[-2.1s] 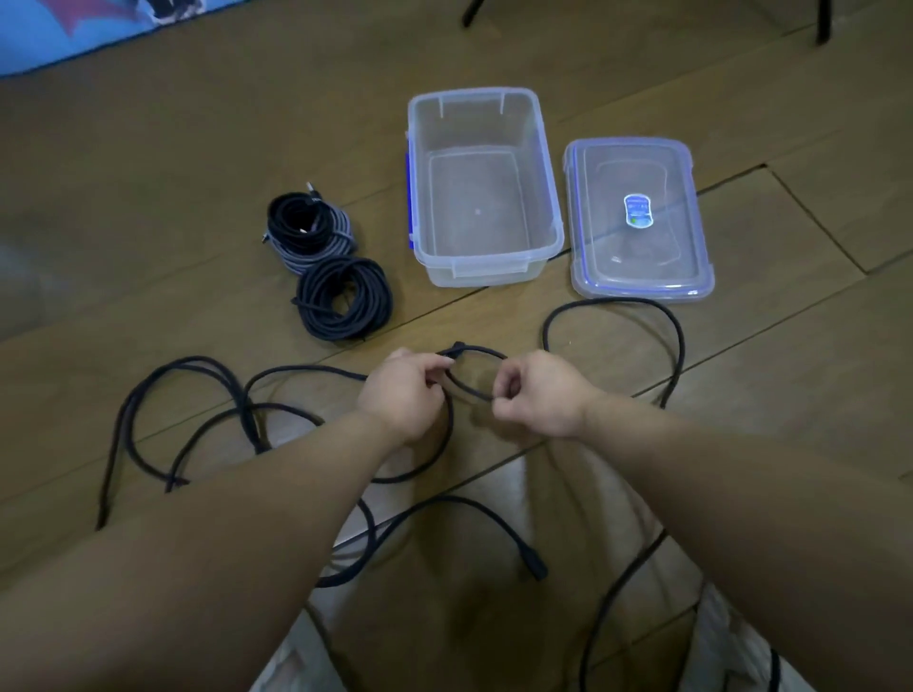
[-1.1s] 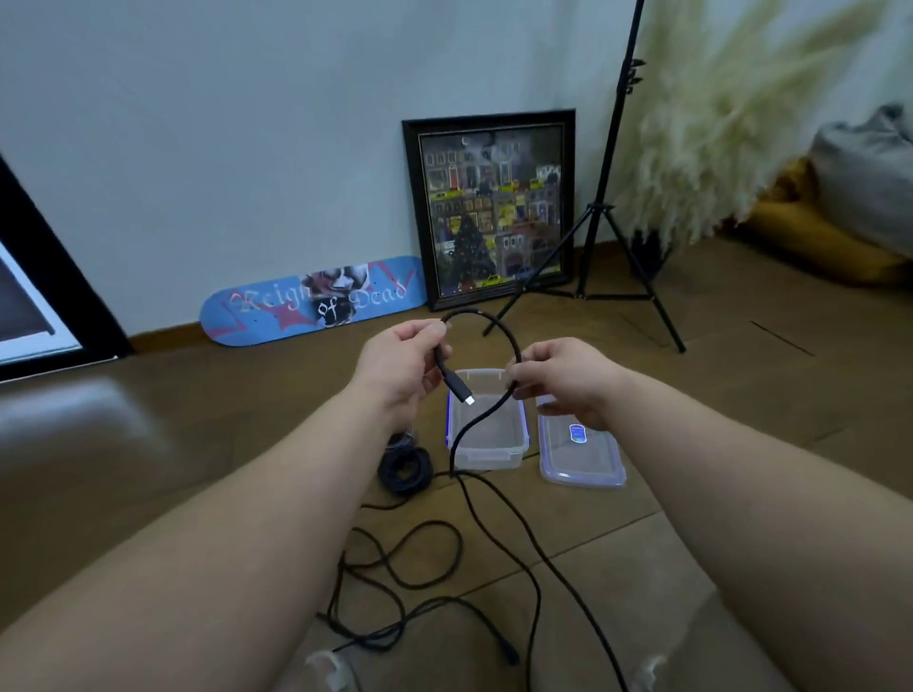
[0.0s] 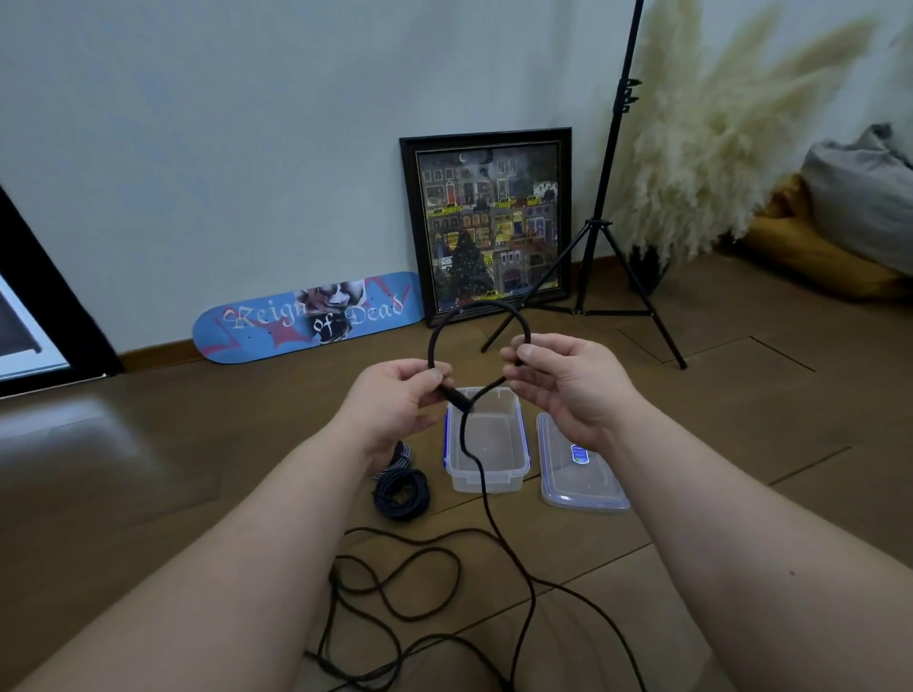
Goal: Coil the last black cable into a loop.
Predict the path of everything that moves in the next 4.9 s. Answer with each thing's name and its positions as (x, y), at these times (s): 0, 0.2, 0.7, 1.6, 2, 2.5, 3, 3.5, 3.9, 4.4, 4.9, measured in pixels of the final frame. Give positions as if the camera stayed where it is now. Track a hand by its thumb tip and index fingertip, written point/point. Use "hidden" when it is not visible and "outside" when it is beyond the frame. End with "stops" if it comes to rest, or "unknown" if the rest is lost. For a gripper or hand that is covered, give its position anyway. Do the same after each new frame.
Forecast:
long black cable: (468, 411) (523, 414) (519, 361) (484, 361) (476, 361) (449, 387) (514, 387) (494, 375) (491, 363) (487, 360) (394, 337)
left hand: (437, 370)/(455, 368) (418, 347)/(435, 348) (371, 325)/(385, 321) (346, 341)/(349, 332) (376, 342)/(378, 333) (435, 367)/(446, 359) (477, 340)/(504, 353) (464, 332)/(496, 348) (474, 333)/(496, 342) (453, 315)/(469, 335) (332, 324)/(326, 329)
right hand: (517, 351)/(510, 340) (534, 340)/(519, 338) (526, 385)/(527, 388) (540, 378)/(528, 382) (523, 363)/(516, 362) (474, 383)/(467, 391) (503, 343)/(504, 348) (521, 332)/(494, 344) (520, 331)/(496, 341) (513, 334)/(488, 347) (528, 415)/(520, 398)

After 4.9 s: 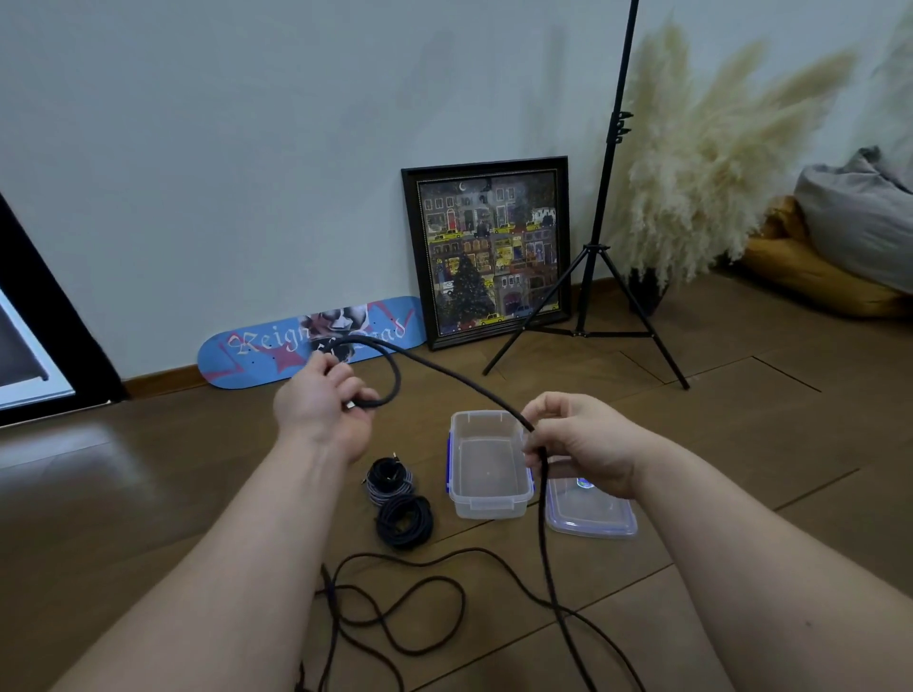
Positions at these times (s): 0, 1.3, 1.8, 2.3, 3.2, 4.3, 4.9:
long black cable: (395, 371) (387, 383) (451, 398) (468, 406) (462, 402) (409, 371) (382, 376)
left hand: (334, 358)/(328, 364) (353, 351)/(371, 355) (434, 358)/(462, 367) (445, 364)/(459, 384) (433, 343)/(436, 379) (361, 336)/(369, 354) (338, 348)/(338, 370)
right hand: (528, 447)/(519, 430) (507, 459)/(502, 462) (467, 372)/(455, 372) (482, 353)/(474, 356) (440, 415)/(454, 335) (515, 431)/(503, 406) (503, 422)/(466, 404)

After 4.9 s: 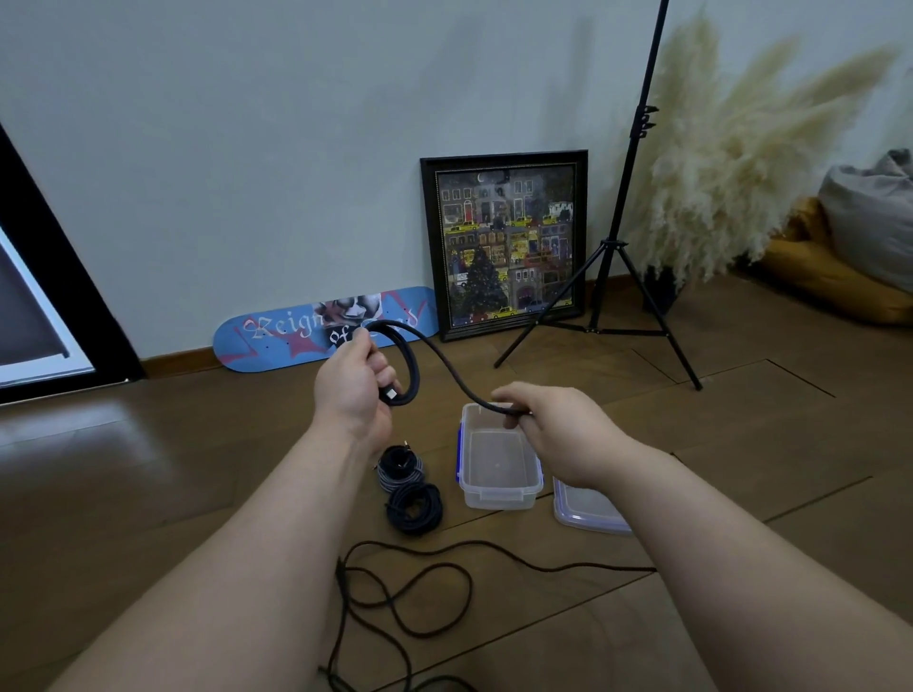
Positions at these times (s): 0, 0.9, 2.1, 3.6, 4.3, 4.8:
long black cable: (408, 362) (466, 378) (500, 389) (512, 384) (476, 358) (381, 357)
left hand: (366, 333)/(367, 354) (437, 342)/(442, 361) (471, 327)/(479, 365) (485, 327)/(497, 363) (439, 316)/(451, 332) (338, 340)/(342, 346)
right hand: (526, 412)/(489, 393) (499, 404)/(470, 409) (526, 343)/(505, 328) (537, 342)/(508, 337) (519, 364)/(496, 365) (548, 385)/(540, 381)

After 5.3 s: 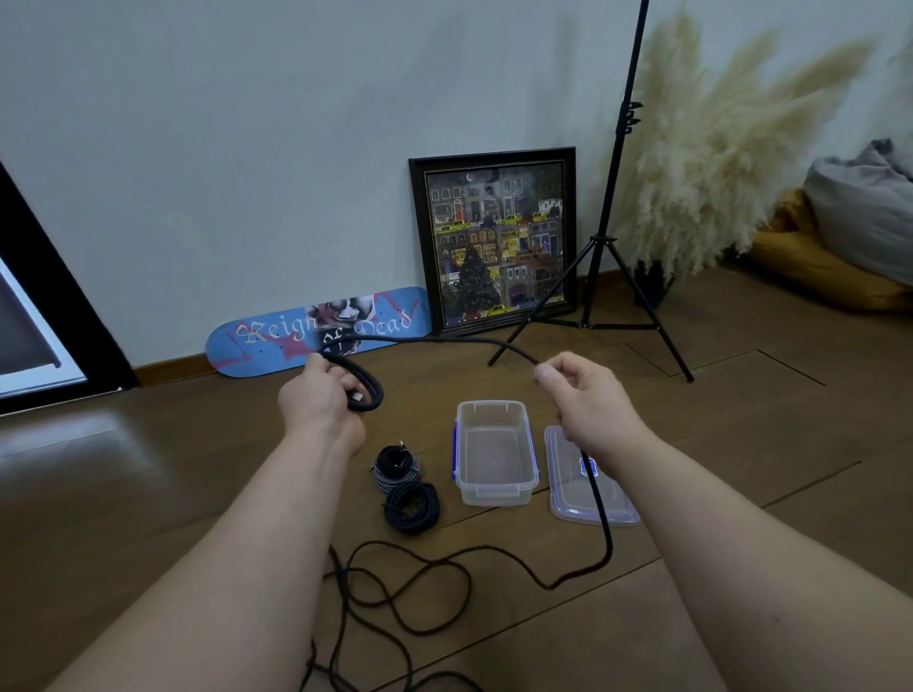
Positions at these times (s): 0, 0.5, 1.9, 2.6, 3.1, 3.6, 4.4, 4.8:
long black cable: (364, 374) (383, 375) (484, 393) (477, 383) (474, 379) (478, 380) (488, 373) (489, 373)
left hand: (329, 361)/(330, 365) (365, 352)/(366, 367) (459, 349)/(469, 370) (444, 322)/(448, 351) (445, 322)/(460, 355) (437, 322)/(442, 358) (466, 335)/(486, 347) (453, 322)/(461, 355)
right hand: (541, 368)/(532, 384) (499, 447)/(485, 453) (503, 348)/(495, 343) (451, 440)/(466, 313) (450, 430)/(473, 315) (453, 436)/(476, 324) (461, 422)/(491, 312) (446, 422)/(481, 312)

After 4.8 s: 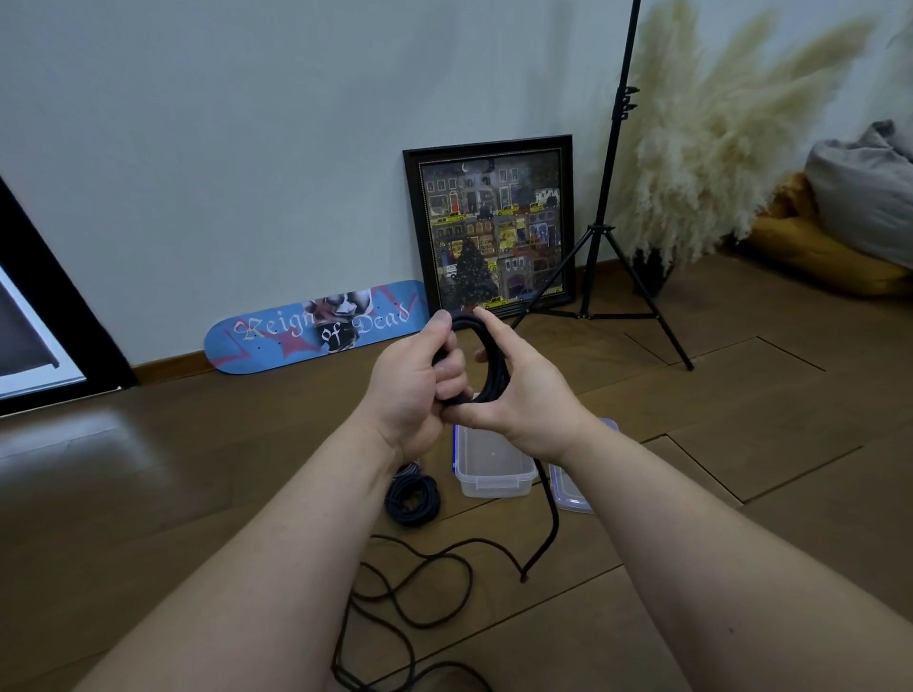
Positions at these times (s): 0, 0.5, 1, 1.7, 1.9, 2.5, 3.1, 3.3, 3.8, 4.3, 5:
long black cable: (481, 364) (377, 343) (372, 363) (454, 381) (474, 388) (474, 378) (468, 370) (469, 378) (464, 370) (429, 349) (369, 355)
left hand: (444, 313)/(452, 345) (320, 316)/(330, 336) (335, 326)/(345, 348) (442, 342)/(442, 372) (451, 342)/(471, 369) (435, 312)/(446, 356) (435, 308)/(439, 349) (449, 311)/(451, 356) (438, 317)/(471, 348) (385, 300)/(394, 331) (332, 318)/(341, 348)
right hand: (438, 414)/(472, 302) (541, 397)/(535, 389) (494, 408)/(474, 411) (468, 412)/(450, 415) (485, 361)/(471, 360) (501, 335)/(482, 305) (440, 422)/(463, 304) (445, 450)/(460, 300) (442, 429)/(461, 312) (504, 401)/(490, 359) (523, 359)/(510, 350)

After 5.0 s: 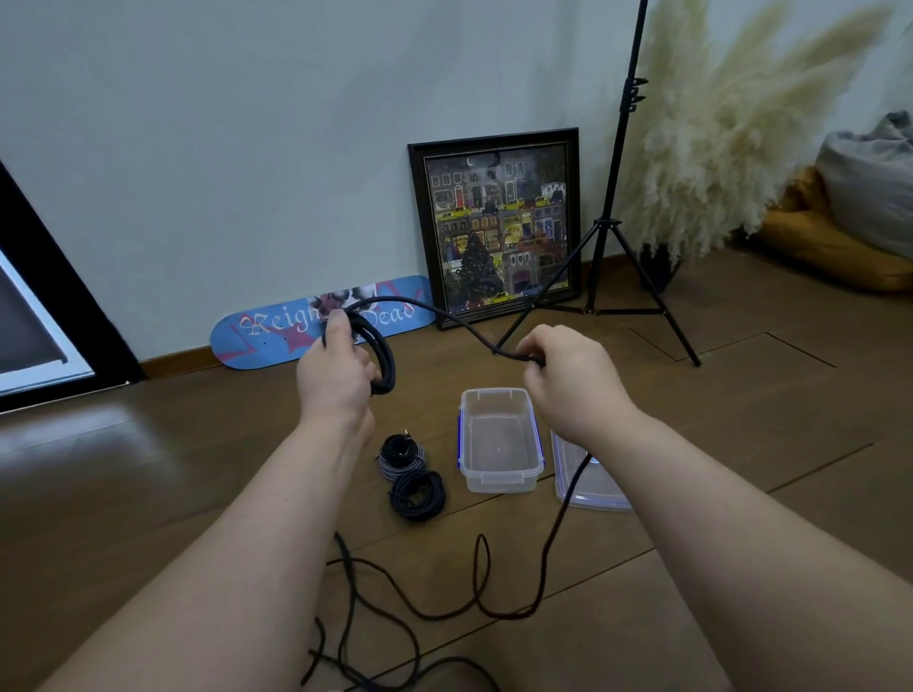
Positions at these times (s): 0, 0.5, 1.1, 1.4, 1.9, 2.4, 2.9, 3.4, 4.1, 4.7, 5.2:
long black cable: (374, 350) (453, 377) (475, 379) (487, 384) (485, 374) (488, 371) (476, 361) (473, 361) (492, 375) (366, 343) (451, 358)
left hand: (337, 312)/(346, 343) (441, 326)/(442, 375) (448, 324)/(454, 360) (472, 310)/(464, 357) (463, 308)/(468, 353) (454, 310)/(481, 341) (437, 307)/(461, 325) (437, 307)/(449, 338) (473, 310)/(485, 349) (319, 301)/(325, 332) (429, 307)/(418, 347)
right hand: (530, 354)/(516, 345) (475, 378)/(460, 381) (488, 336)/(496, 332) (485, 327)/(495, 326) (499, 305)/(492, 337) (512, 311)/(492, 324) (445, 424)/(486, 287) (437, 392)/(467, 280) (505, 324)/(484, 309) (535, 379)/(519, 374) (461, 399)/(443, 408)

